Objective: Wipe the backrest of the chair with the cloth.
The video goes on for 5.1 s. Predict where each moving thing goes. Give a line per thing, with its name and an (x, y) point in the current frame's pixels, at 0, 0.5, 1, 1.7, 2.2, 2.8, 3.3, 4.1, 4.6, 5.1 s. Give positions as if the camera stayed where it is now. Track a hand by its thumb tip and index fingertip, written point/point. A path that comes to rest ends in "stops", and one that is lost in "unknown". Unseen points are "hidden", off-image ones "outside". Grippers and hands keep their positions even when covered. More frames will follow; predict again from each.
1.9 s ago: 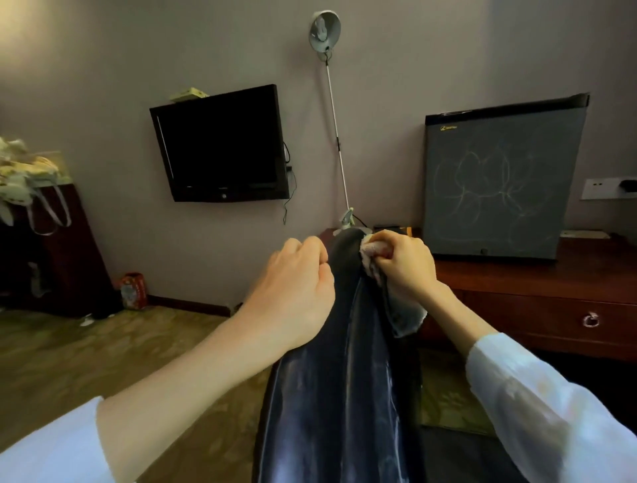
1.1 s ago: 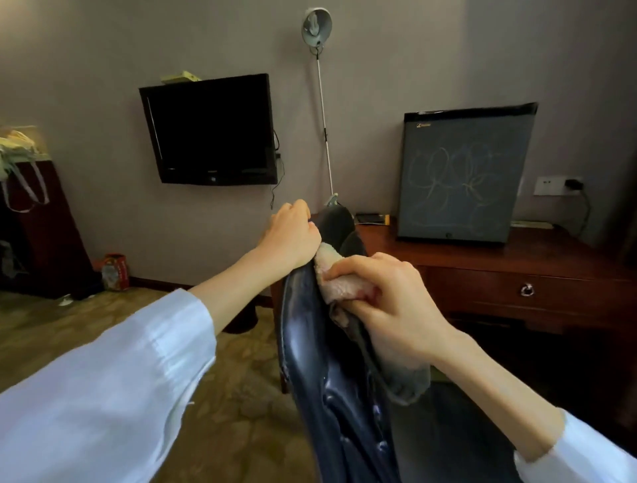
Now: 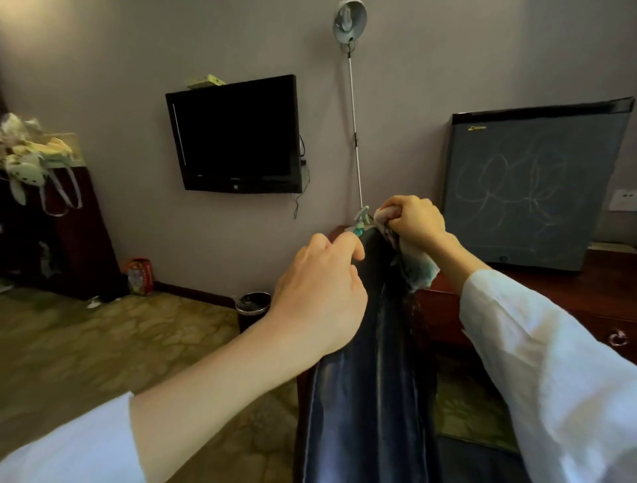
small pink and blue cloth: (406, 251) (430, 322) outside (432, 326) (435, 314) outside outside (435, 329) outside outside
black leather swivel chair: (378, 398) outside outside (430, 479) outside outside outside outside outside outside
left hand: (353, 253)/(365, 240) (350, 265)/(357, 253) (364, 270)/(364, 280) (398, 281)/(401, 286) (402, 276)/(412, 276) (381, 279)/(385, 279) (384, 276)/(385, 286) (410, 281)/(405, 290) (408, 283)/(400, 293) (398, 283)/(381, 302)
right hand: (393, 222)/(378, 214) (407, 296)/(384, 274) outside (424, 298)/(414, 278) (425, 296)/(406, 271) outside outside (431, 309)/(426, 280) outside outside/(431, 456)

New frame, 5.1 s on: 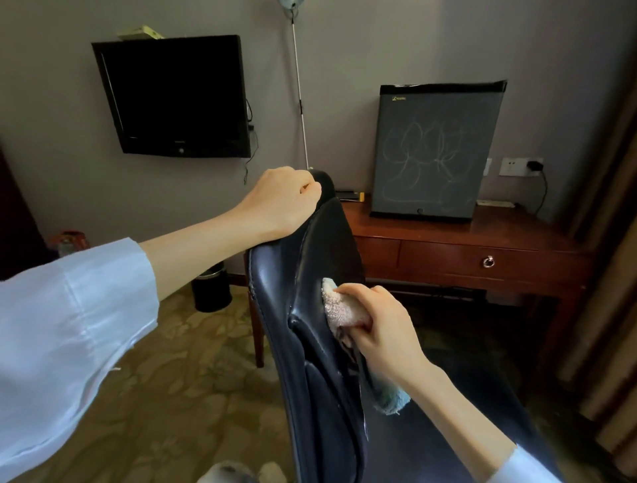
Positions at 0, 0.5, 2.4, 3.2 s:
small pink and blue cloth: (348, 324) (354, 246) (369, 284) (349, 395)
black leather swivel chair: (320, 344) (325, 288) (340, 286) (334, 373)
left hand: (312, 177)/(305, 197) (328, 174)/(335, 184) (352, 201)/(357, 195) (392, 301)/(406, 291)
right hand: (354, 331)/(337, 291) (352, 228)/(347, 208) (370, 273)/(367, 256) (352, 412)/(338, 363)

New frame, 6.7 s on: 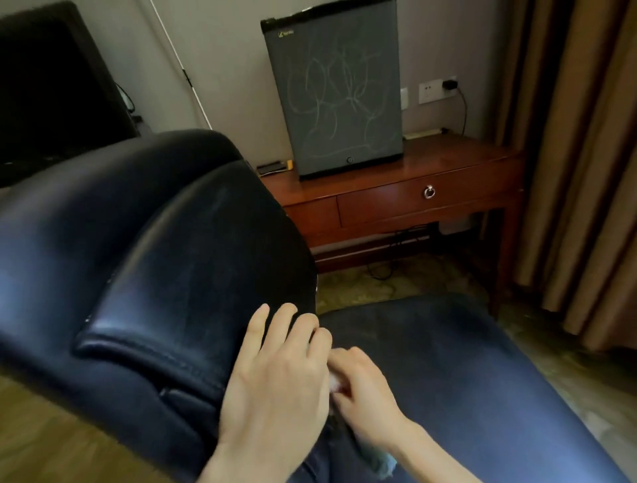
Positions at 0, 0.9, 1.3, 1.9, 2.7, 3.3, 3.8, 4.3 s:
small pink and blue cloth: (340, 393) hidden hidden (332, 410) (307, 435) (294, 411) (294, 419) (290, 420)
black leather swivel chair: (254, 314) hidden hidden (241, 301) (273, 285) (266, 274) (264, 279) (277, 278)

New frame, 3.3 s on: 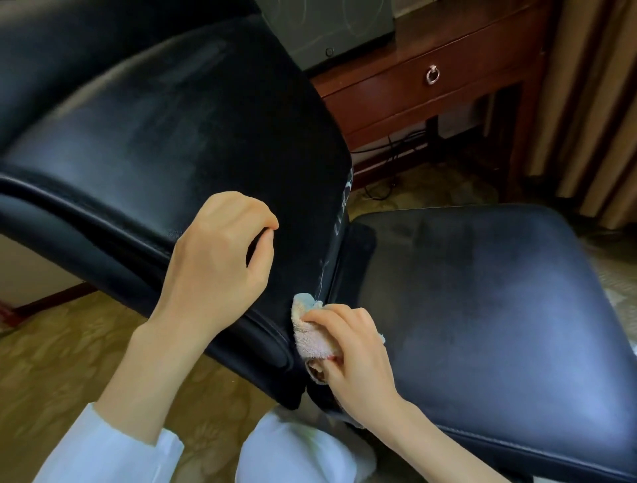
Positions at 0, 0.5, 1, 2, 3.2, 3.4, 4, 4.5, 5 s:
small pink and blue cloth: (317, 339) (318, 346) (314, 348) (321, 284) (289, 314) (309, 302) (378, 176) (362, 282) (315, 303)
black leather swivel chair: (249, 184) (247, 189) (263, 182) (275, 172) (274, 168) (273, 168) (289, 162) (288, 154) (282, 157)
left hand: (261, 231)/(270, 227) (251, 242)/(261, 238) (251, 241)/(262, 238) (283, 227)/(287, 228) (265, 245)/(266, 242) (281, 253)/(283, 250) (331, 226)/(334, 226) (318, 244)/(322, 242) (310, 247)/(312, 247)
right hand: (329, 353)/(304, 317) (329, 349)/(303, 316) (324, 349)/(298, 317) (332, 295)/(317, 266) (297, 325)/(284, 299) (318, 313)/(307, 285) (383, 183)/(380, 159) (312, 280)/(302, 261) (310, 315)/(300, 289)

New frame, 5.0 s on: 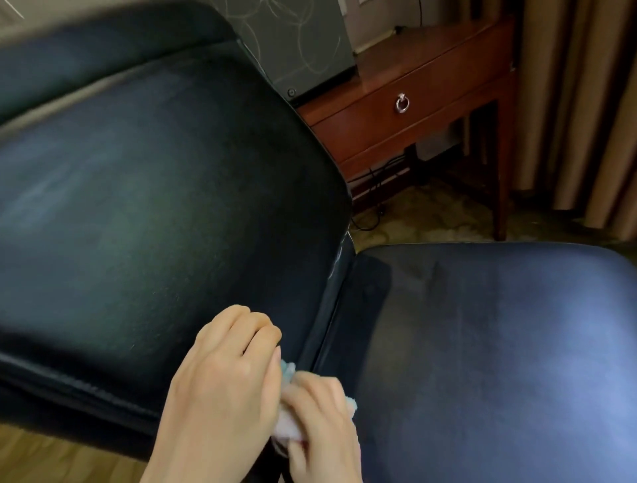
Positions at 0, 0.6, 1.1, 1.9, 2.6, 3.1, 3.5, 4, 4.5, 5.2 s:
small pink and blue cloth: (291, 413) (358, 251) (366, 341) (327, 281) (363, 211) (262, 428) (276, 447) (350, 273) (301, 379) (281, 465)
black leather swivel chair: (219, 229) (254, 235) (253, 218) (239, 223) (228, 239) (169, 266) (172, 267) (234, 255) (218, 253) (160, 291)
left hand: (269, 349)/(274, 344) (328, 307)/(335, 303) (325, 324)/(329, 318) (306, 334)/(308, 329) (290, 317)/(295, 308) (192, 469)/(203, 442) (202, 479)/(217, 443) (301, 371)/(305, 360) (261, 429)/(274, 424) outside/(55, 449)
right hand: (286, 431)/(269, 396) (364, 244)/(361, 222) (319, 337)/(315, 333) (338, 280)/(327, 258) (370, 202)/(353, 179) (279, 442)/(243, 414) (293, 449)/(273, 432) (359, 260)/(354, 244) (306, 388)/(296, 365) (299, 471)/(258, 434)

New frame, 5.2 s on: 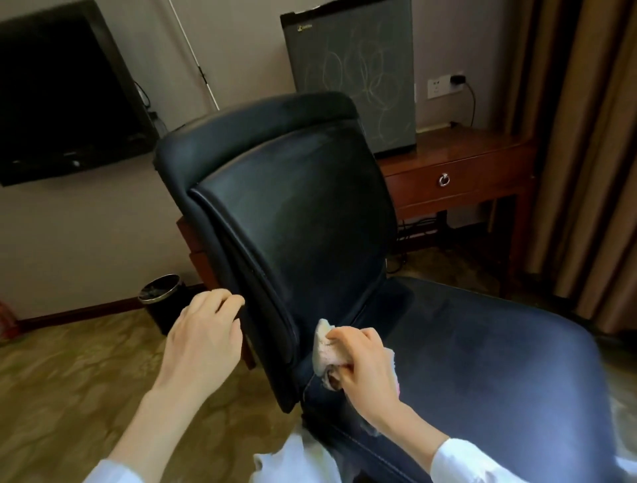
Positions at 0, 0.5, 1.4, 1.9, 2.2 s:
small pink and blue cloth: (333, 359) (352, 360) (307, 352) (381, 458) (442, 478)
black leather swivel chair: (304, 244) (301, 246) (287, 262) (285, 299) (300, 327)
left hand: (231, 323)/(236, 303) (232, 307)/(237, 284) (221, 364)/(243, 345) (238, 432)/(264, 412) outside/(303, 460)
right hand: (340, 368)/(327, 336) (363, 361)/(345, 333) (315, 371)/(296, 345) (389, 460)/(371, 427) outside/(430, 453)

